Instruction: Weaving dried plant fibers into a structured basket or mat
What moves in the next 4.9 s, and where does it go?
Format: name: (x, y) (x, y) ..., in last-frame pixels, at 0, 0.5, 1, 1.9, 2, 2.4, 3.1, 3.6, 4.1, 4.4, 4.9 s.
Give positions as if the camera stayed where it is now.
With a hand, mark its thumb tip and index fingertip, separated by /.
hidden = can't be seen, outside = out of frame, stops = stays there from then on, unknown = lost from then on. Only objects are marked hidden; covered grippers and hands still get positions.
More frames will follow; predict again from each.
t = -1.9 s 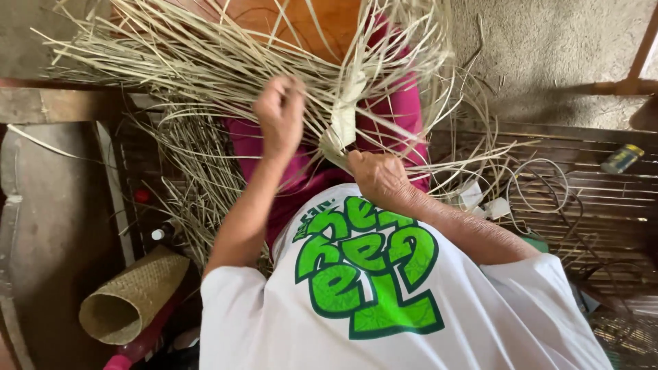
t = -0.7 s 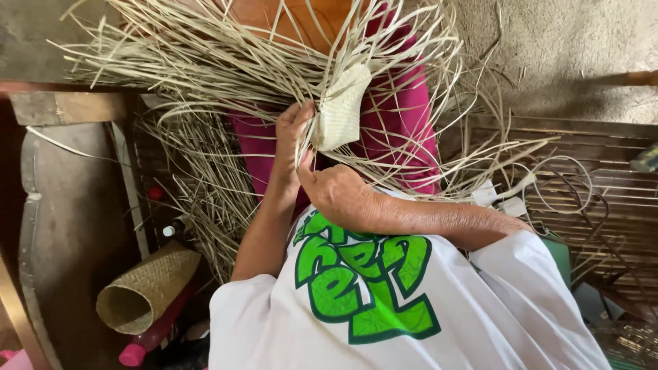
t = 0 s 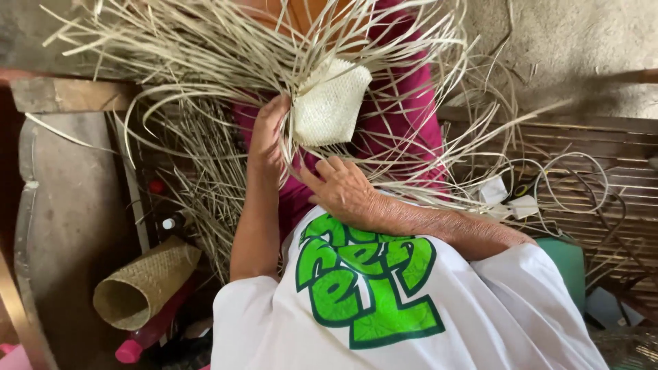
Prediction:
partly woven straw basket with loose strands: (327, 103) (338, 96) (345, 97) (355, 94) (359, 90) (355, 110) (358, 90) (355, 93) (354, 99) (355, 102) (356, 92)
left hand: (285, 97)/(296, 98) (292, 94)/(305, 84) (302, 99)/(314, 88) (325, 92)/(321, 112) (317, 101)/(313, 114) (317, 110)/(320, 114) outside (338, 120)/(332, 121) (328, 120)/(333, 128) (339, 125)/(329, 118) (342, 124)/(333, 125)
right hand: (310, 199)/(299, 168) (350, 168)/(332, 157) (363, 172)/(343, 163) (332, 154)/(347, 136) (350, 148)/(362, 132) (355, 169)/(357, 163) (352, 150)/(352, 144) (355, 160)/(349, 146) (338, 151)/(347, 142) (337, 148)/(348, 143) (334, 125)/(337, 121)

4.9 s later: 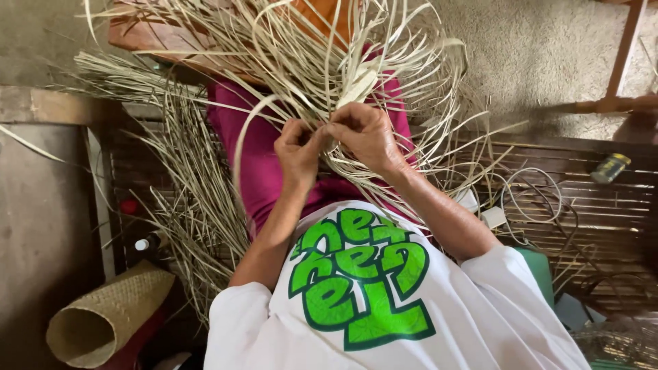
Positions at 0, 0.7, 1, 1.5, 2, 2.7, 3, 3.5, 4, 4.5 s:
partly woven straw basket with loose strands: (350, 98) (350, 115) (354, 116) (353, 112) (351, 107) (354, 108) (353, 104) (355, 99) (356, 109) (359, 110)
left hand: (336, 128)/(327, 130) (315, 123)/(319, 126) (328, 150)/(319, 147) (334, 142)/(329, 142) (338, 140)/(337, 139) (340, 136)/(347, 133) (341, 128)/(340, 122) (341, 130)/(347, 126) (349, 131)/(349, 127) (352, 131)/(353, 128)
right hand: (328, 129)/(332, 125) (336, 155)/(353, 147) (339, 154)/(354, 159) (342, 148)/(353, 158) (337, 133)/(342, 131) (340, 124)/(338, 119) (340, 117)/(344, 119) (343, 139)/(351, 136) (364, 153)/(365, 151) (367, 155)/(368, 152)

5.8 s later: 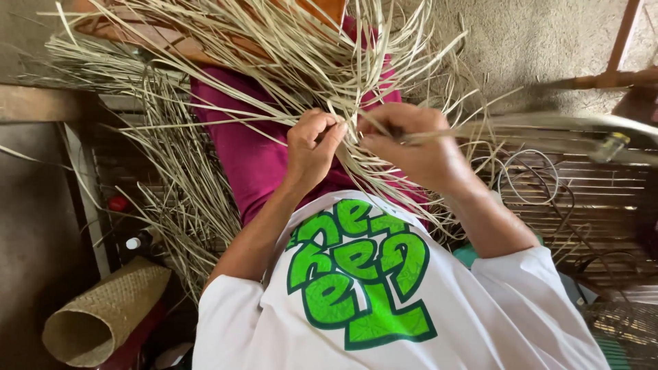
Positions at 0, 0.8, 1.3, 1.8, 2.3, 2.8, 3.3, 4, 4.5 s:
left hand: (344, 126)/(341, 131) (347, 124)/(341, 128) (345, 122)/(341, 128) (343, 128)/(337, 132) (339, 128)/(331, 129) (339, 123)/(335, 129) (344, 125)/(337, 132) (332, 120)/(330, 126) (331, 124)/(331, 125)
right hand: (363, 146)/(365, 143) (356, 143)/(355, 154) (359, 151)/(359, 151) (356, 113)/(345, 108) (343, 109)/(349, 120) (366, 133)/(366, 133) (354, 144)/(353, 142) (348, 116)/(344, 114) (333, 106)/(336, 108)

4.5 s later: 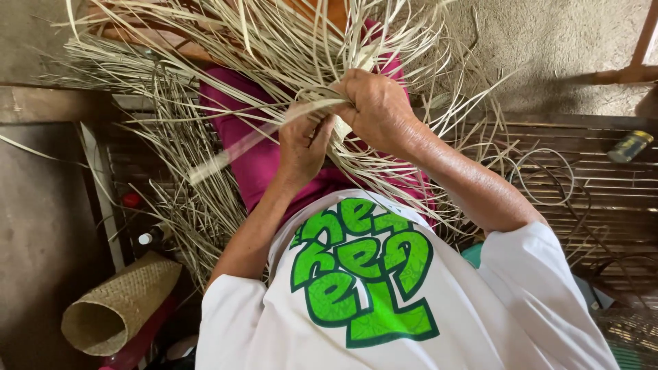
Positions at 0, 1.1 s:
right hand: (334, 104)/(337, 105) (324, 191)/(338, 140)

